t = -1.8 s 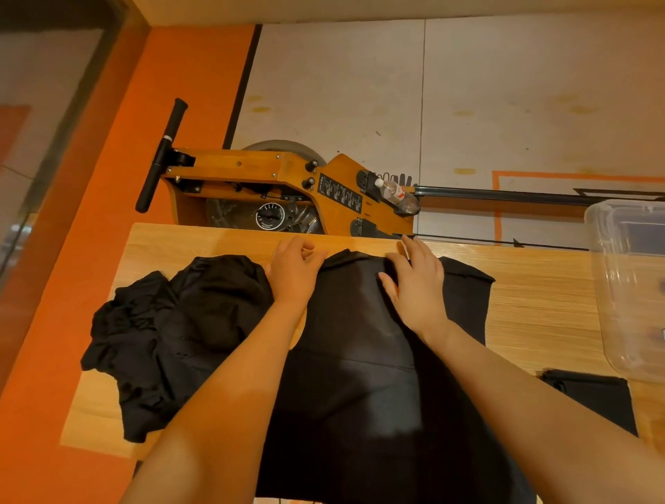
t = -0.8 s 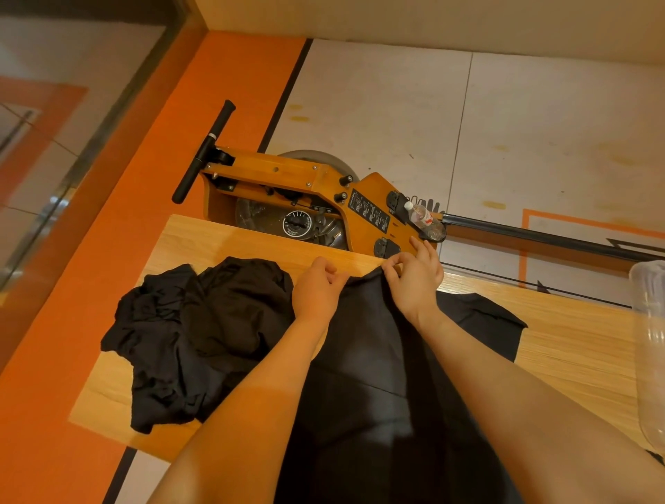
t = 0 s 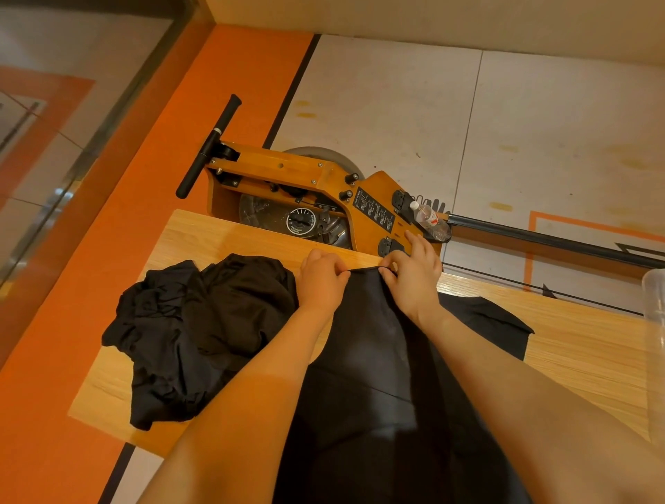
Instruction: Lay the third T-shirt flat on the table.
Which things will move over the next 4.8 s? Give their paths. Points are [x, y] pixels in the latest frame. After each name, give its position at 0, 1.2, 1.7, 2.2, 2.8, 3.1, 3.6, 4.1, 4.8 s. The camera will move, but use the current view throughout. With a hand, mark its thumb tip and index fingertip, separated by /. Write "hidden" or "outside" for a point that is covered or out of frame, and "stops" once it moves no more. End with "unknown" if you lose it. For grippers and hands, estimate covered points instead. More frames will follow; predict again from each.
black sleeveless V-neck T-shirt: [384, 397] [409, 411] [420, 416] [414, 425] [401, 435] [398, 435] [398, 433] [399, 434] [401, 440]
left hand: [345, 268]/[344, 268] [389, 318]/[380, 275] [402, 322]/[392, 278] [398, 318]/[395, 276] [326, 409]/[327, 373] [308, 403]/[308, 369] [294, 394]/[298, 373] [289, 372]/[290, 365] [296, 359]/[288, 345]
right hand: [383, 266]/[383, 267] [445, 335]/[467, 308] [473, 346]/[496, 319] [462, 353]/[487, 319] [448, 476]/[468, 442] [495, 496]/[525, 477] [535, 495]/[548, 481] [546, 480]/[568, 477] [551, 481]/[578, 474]

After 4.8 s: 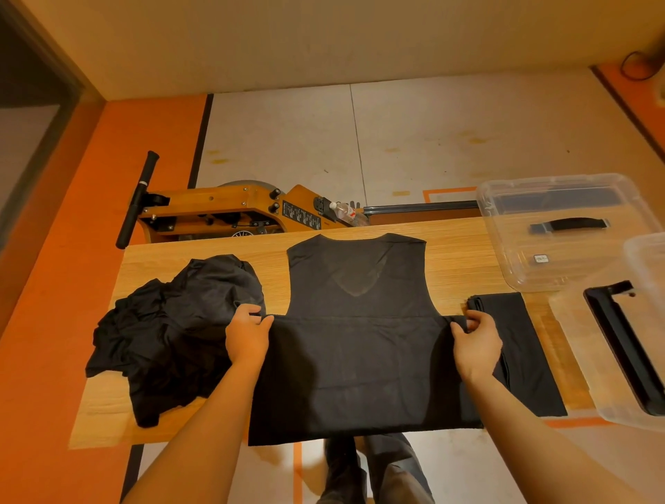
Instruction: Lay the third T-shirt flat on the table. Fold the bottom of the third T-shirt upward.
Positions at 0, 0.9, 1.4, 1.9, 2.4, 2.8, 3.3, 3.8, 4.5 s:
black sleeveless V-neck T-shirt: [362, 341] [365, 325] [363, 312] stops
left hand: [269, 317]/[259, 310] [269, 262]/[262, 258] [269, 243]/[262, 239] [270, 236]/[264, 232] [271, 239]/[264, 236] [295, 252]/[288, 240] [335, 362]/[318, 328] [295, 359]/[279, 339] [272, 372]/[254, 354]
right hand: [457, 323]/[471, 314] [461, 263]/[468, 259] [450, 237]/[455, 236] [444, 229]/[448, 229] [441, 228]/[445, 227] [393, 262]/[400, 244] [360, 341]/[372, 317] [422, 351]/[444, 327] [461, 370]/[480, 364]

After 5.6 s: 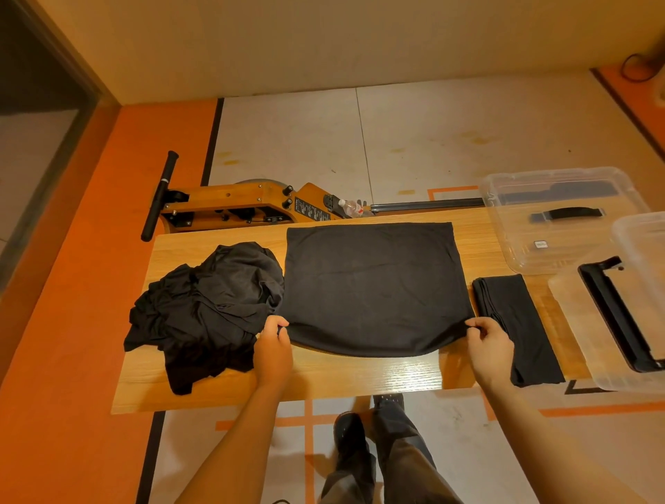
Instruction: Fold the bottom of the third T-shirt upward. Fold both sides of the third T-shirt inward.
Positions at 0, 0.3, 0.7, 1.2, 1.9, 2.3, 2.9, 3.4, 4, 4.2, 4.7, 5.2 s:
black sleeveless V-neck T-shirt: [374, 287] [376, 272] [377, 261] [375, 250] [380, 239] [379, 242] [384, 242] [384, 244] [388, 245] [389, 246] [390, 245] [393, 242]
left hand: [279, 330]/[288, 328] [277, 317]/[287, 305] [287, 266]/[288, 263] [295, 227]/[293, 231] [371, 245]/[368, 246] [379, 259]/[378, 254] [386, 258]/[387, 255] [377, 268]/[388, 262] [362, 246]/[366, 242] [357, 227]/[356, 226] [369, 220]/[360, 219] [367, 220]/[366, 216]
right hand: [476, 327]/[469, 322] [474, 309]/[476, 300] [470, 259]/[470, 257] [450, 226]/[450, 225] [390, 249]/[389, 248] [386, 258]/[386, 254] [394, 257]/[394, 253] [389, 261]/[395, 257] [401, 255]/[400, 251] [404, 252]/[403, 248] [405, 257]/[406, 252] [418, 254]/[419, 248]

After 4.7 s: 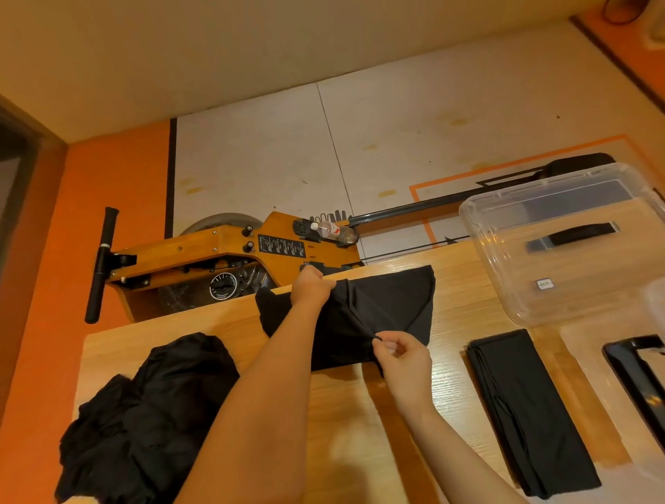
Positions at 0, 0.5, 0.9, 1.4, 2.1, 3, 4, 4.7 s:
black sleeveless V-neck T-shirt: [359, 317] [362, 315] [363, 315] [368, 311] [350, 277] [303, 288] [327, 334] [350, 383]
left hand: [332, 280]/[321, 278] [330, 280]/[327, 278] [320, 279]/[337, 282] [320, 277]/[323, 273] [272, 232]/[269, 231] [188, 221]/[193, 213] [263, 364]/[264, 363] [304, 460]/[303, 457]
right hand: [376, 342]/[376, 336] [392, 335]/[391, 329] [405, 329]/[402, 325] [429, 307]/[427, 298] [429, 237]/[425, 228] [400, 197]/[395, 185] [409, 324]/[402, 317] [434, 434]/[428, 432]

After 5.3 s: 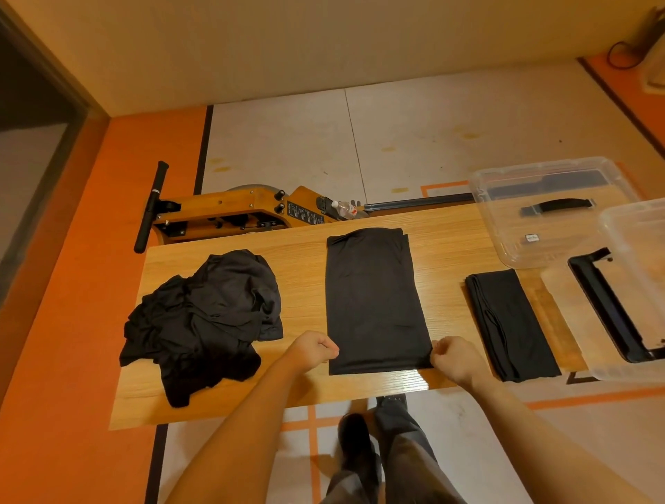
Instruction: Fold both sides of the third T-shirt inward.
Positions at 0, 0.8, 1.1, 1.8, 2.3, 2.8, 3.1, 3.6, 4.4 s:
left hand: [335, 353]/[337, 353] [323, 256]/[324, 253] [329, 250]/[328, 242] [329, 240]/[331, 239] [332, 246]/[331, 240] [326, 235]/[331, 236] [327, 230]/[330, 233] [323, 224]/[321, 226] [355, 272]/[344, 250]
right hand: [433, 357]/[432, 358] [368, 270]/[373, 247] [361, 259]/[367, 242] [343, 244]/[344, 234] [345, 234]/[346, 235] [348, 235]/[348, 235] [349, 234]/[350, 234] [349, 245]/[349, 231] [367, 270]/[375, 248]

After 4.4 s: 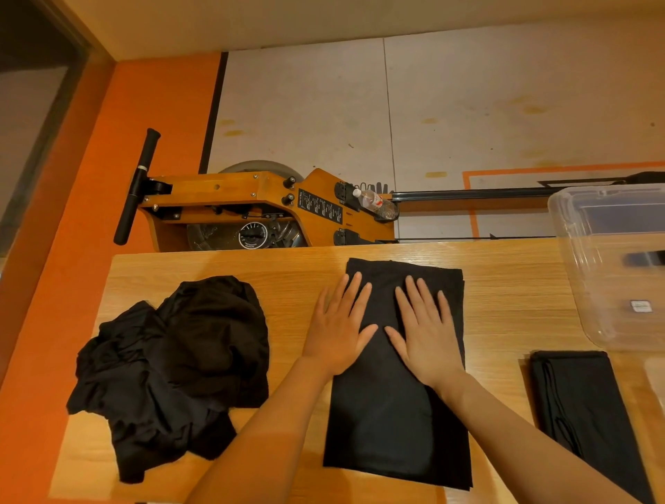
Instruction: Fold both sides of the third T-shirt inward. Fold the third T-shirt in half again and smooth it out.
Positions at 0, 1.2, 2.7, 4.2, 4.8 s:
black sleeveless V-neck T-shirt: [399, 369] [398, 366] [403, 357] [402, 337] [405, 341]
left hand: [372, 323]/[361, 285] [371, 431]/[361, 380] [331, 387]/[338, 381] [343, 345]/[343, 345] [346, 347]/[344, 348]
right hand: [389, 323]/[403, 289] [411, 446]/[430, 400] [473, 407]/[482, 380] [461, 361]/[465, 360] [466, 368]/[467, 374]

